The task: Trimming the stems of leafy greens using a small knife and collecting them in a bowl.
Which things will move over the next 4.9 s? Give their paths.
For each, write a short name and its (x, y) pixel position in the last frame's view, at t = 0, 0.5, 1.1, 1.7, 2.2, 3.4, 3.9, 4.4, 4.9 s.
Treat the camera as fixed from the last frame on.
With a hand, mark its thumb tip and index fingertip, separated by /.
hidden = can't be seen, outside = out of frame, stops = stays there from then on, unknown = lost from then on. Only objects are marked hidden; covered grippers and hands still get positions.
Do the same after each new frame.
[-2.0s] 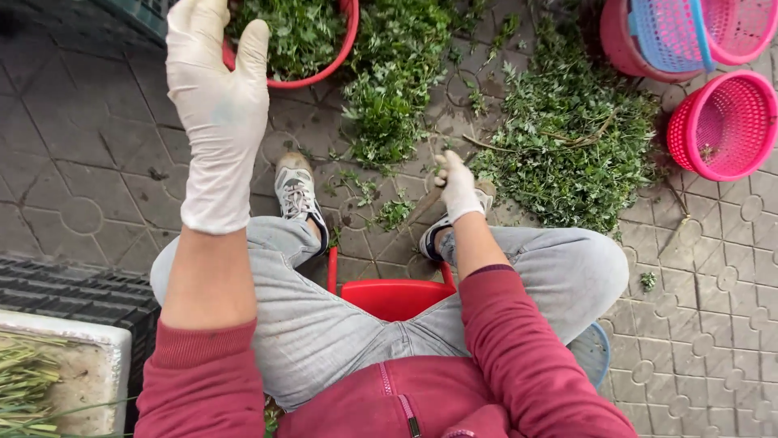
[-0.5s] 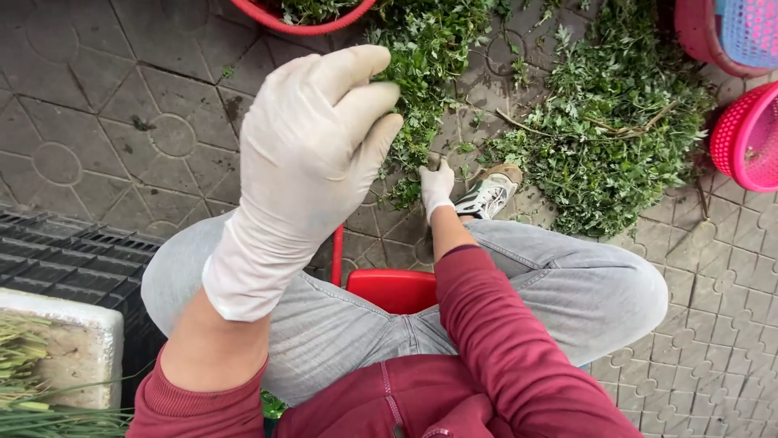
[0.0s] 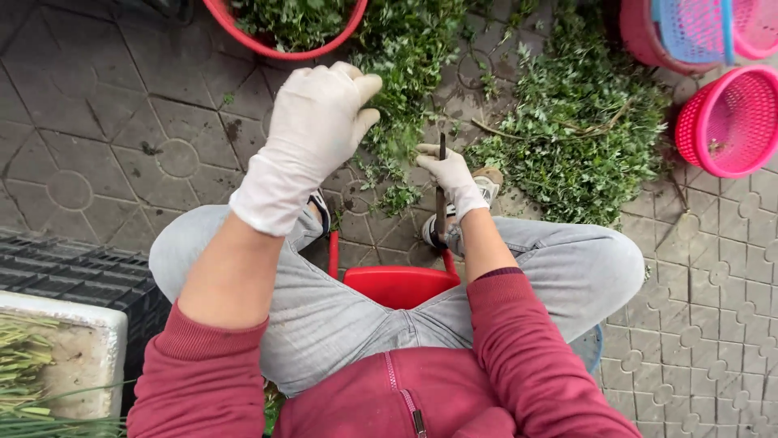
small knife: (441, 183) (466, 185) (432, 200) (412, 190) (398, 183) (445, 173) (424, 170) (465, 178) (431, 135)
leafy green sprig: (395, 148) (409, 151) (410, 141) hidden hidden hidden hidden hidden hidden
left hand: (375, 116)/(367, 94) (411, 148)/(414, 140) (423, 146)/(420, 148) unknown
right hand: (416, 159)/(414, 148) (434, 160)/(434, 144) (434, 140)/(437, 121) (368, 185)/(366, 168) (374, 164)/(369, 159) (442, 133)/(445, 124) (394, 143)/(392, 143) (448, 133)/(460, 116) (428, 138)/(430, 132)

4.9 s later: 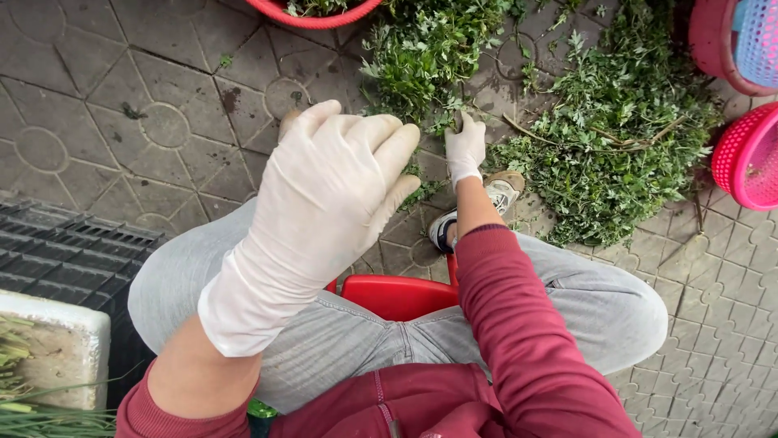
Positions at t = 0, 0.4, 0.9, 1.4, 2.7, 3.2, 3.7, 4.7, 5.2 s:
small knife: (458, 127) (482, 155) (509, 207) (464, 214) (507, 184) (463, 183) (435, 182) (516, 203) (502, 205)
leafy green sprig: (442, 119) (470, 179) (576, 423) outside (587, 415) hidden hidden hidden hidden
leafy green sprig: hidden hidden hidden hidden hidden (380, 146) (393, 155) (462, 148) (470, 131)
left hand: (410, 172)/(405, 133) (426, 149)/(425, 136) (456, 146)/(453, 135) (461, 157)/(458, 152) (447, 131)/(441, 137) unknown
right hand: (456, 129)/(458, 121) (459, 129)/(455, 123) (529, 153)/(511, 145) (484, 154)/(484, 120) (476, 152)/(482, 156) (392, 156)/(399, 148) (413, 153)/(422, 154) (541, 140)/(531, 135) (574, 147)/(507, 124)

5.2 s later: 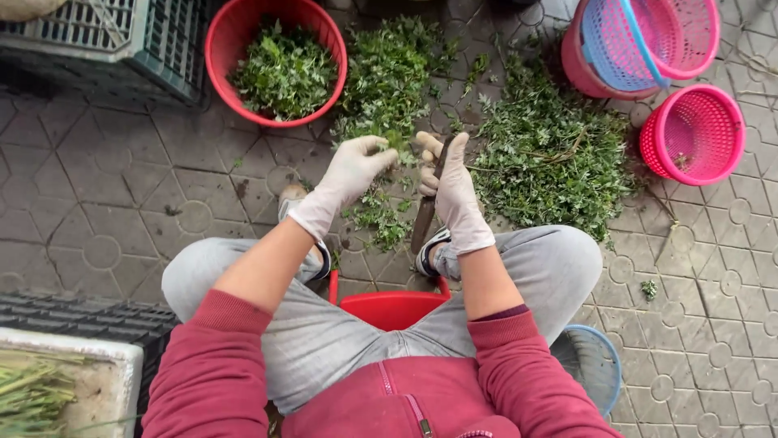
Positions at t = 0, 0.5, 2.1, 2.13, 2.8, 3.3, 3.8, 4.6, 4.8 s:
small knife: (433, 191) (415, 209) (372, 194) (372, 210) (426, 220) (407, 203) (386, 184) (423, 209) (399, 194)
clump of leaf scraps: (383, 221) (383, 221) (383, 221) (383, 221) (438, 179) hidden hidden hidden hidden
right hand: (457, 133)/(418, 137) (408, 152)/(409, 147) (369, 154)/(355, 166) (366, 163)/(356, 176) (437, 207)/(435, 212) (451, 154)/(440, 145) (374, 185)/(381, 185) (394, 179)/(407, 175) (399, 156)/(389, 147)

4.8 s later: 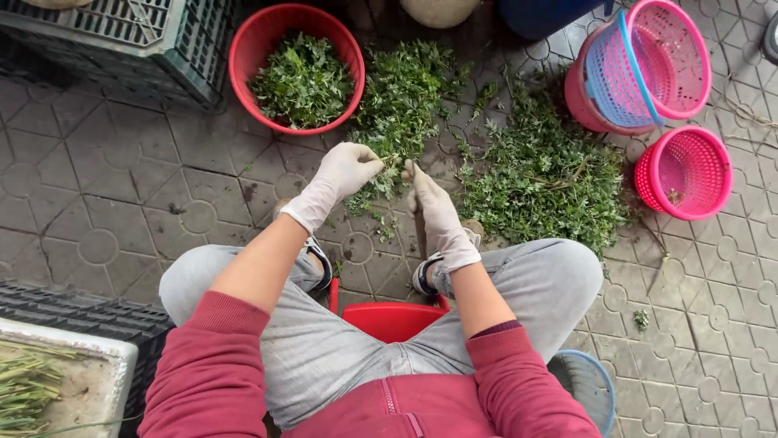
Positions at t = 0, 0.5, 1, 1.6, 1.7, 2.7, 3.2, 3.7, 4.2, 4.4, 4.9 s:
small knife: (417, 209) (414, 218) (440, 208) (430, 190) (448, 188) hidden hidden (441, 193) (424, 214) (443, 217) (413, 215)
leafy green sprig: hidden hidden hidden hidden hidden (383, 180) (385, 169) (409, 180) (396, 189) (392, 192) (336, 80)
left hand: (382, 167)/(382, 167) (394, 176)/(393, 175) (393, 170)/(394, 164) (390, 180)/(388, 168) (375, 154)/(374, 149) (374, 138)/(364, 113) (369, 130)/(367, 111) (399, 179)/(399, 172) (399, 193)/(396, 190) (384, 179)/(384, 178) (310, 89)/(311, 82)
right hand: (420, 173)/(409, 164) (405, 178)/(403, 161) (485, 174)/(460, 178) (423, 157)/(414, 158) (457, 154)/(447, 157) (379, 195)/(379, 193) (392, 186)/(397, 184) (431, 161)/(420, 162) (428, 159)/(423, 154) (485, 165)/(466, 170) (413, 186)/(408, 187)

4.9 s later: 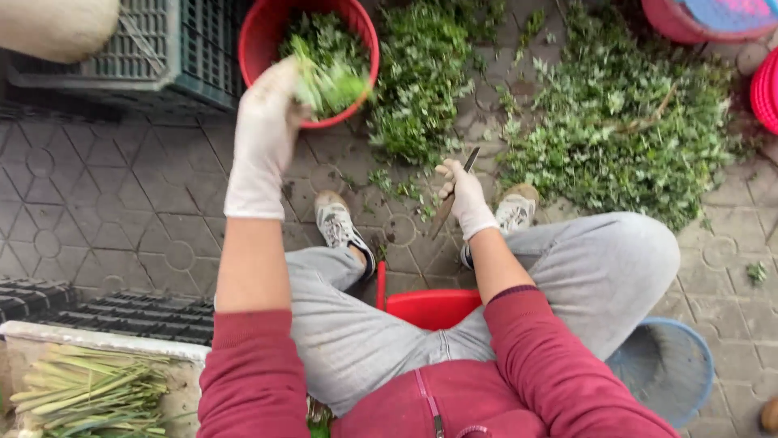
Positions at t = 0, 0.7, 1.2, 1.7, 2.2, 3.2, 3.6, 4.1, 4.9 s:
small knife: (452, 195) (427, 171) (447, 188) (477, 181) (451, 187) (449, 184) (446, 185) (453, 220) (474, 201)
leafy green sprig: hidden (401, 135) (408, 181) (413, 181) hidden hidden hidden hidden hidden
leafy green sprig: hidden hidden hidden hidden hidden (403, 179) (408, 174) (412, 184) (417, 222)
left hand: (301, 101)/(303, 91) (291, 120)/(269, 92) (354, 143)/(345, 120) (416, 178)/(414, 168) (281, 104)/(243, 67) (344, 139)/(330, 111) (405, 181)/(402, 150) (409, 179)/(407, 170) (424, 208)/(424, 204)
right hand: (448, 164)/(444, 164) (421, 140)/(425, 138) (424, 176)/(425, 168) (465, 147)/(468, 142) (440, 164)/(440, 157) (429, 163)/(434, 163) (421, 160)/(430, 161) (443, 164)/(436, 153) (494, 143)/(486, 145)

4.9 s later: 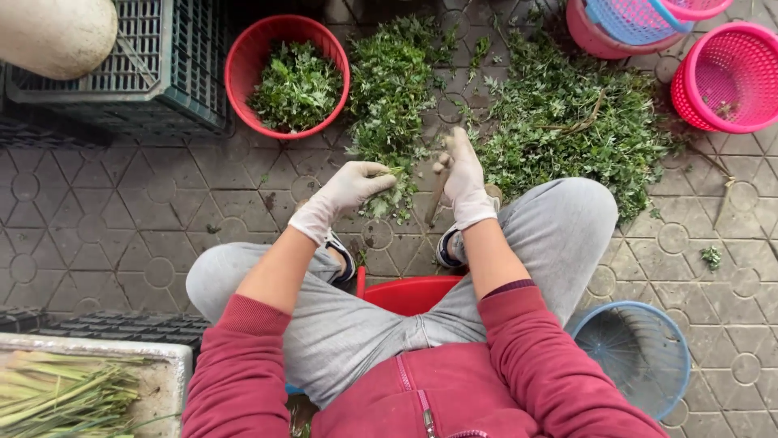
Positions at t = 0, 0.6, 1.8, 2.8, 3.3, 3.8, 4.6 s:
small knife: (441, 183) (416, 218) (426, 170) (415, 183) (411, 187) (418, 172) (418, 167)
leafy green sprig: hidden (388, 181) (376, 166) hidden hidden hidden hidden
leafy green sprig: hidden hidden hidden (383, 177) (373, 174) (390, 155) (379, 164)
left hand: (394, 179)/(394, 178) (270, 93)/(250, 65) (384, 140)/(383, 137) (248, 68)/(219, 51) (297, 89)/(278, 91) (392, 165)/(384, 160) (390, 154)/(388, 134)
right hand: (453, 126)/(448, 133) (408, 184)/(406, 184) (429, 120)/(399, 131) (431, 179)/(436, 177) (393, 178)/(397, 175) (401, 153)/(398, 153) (380, 141)/(385, 134)

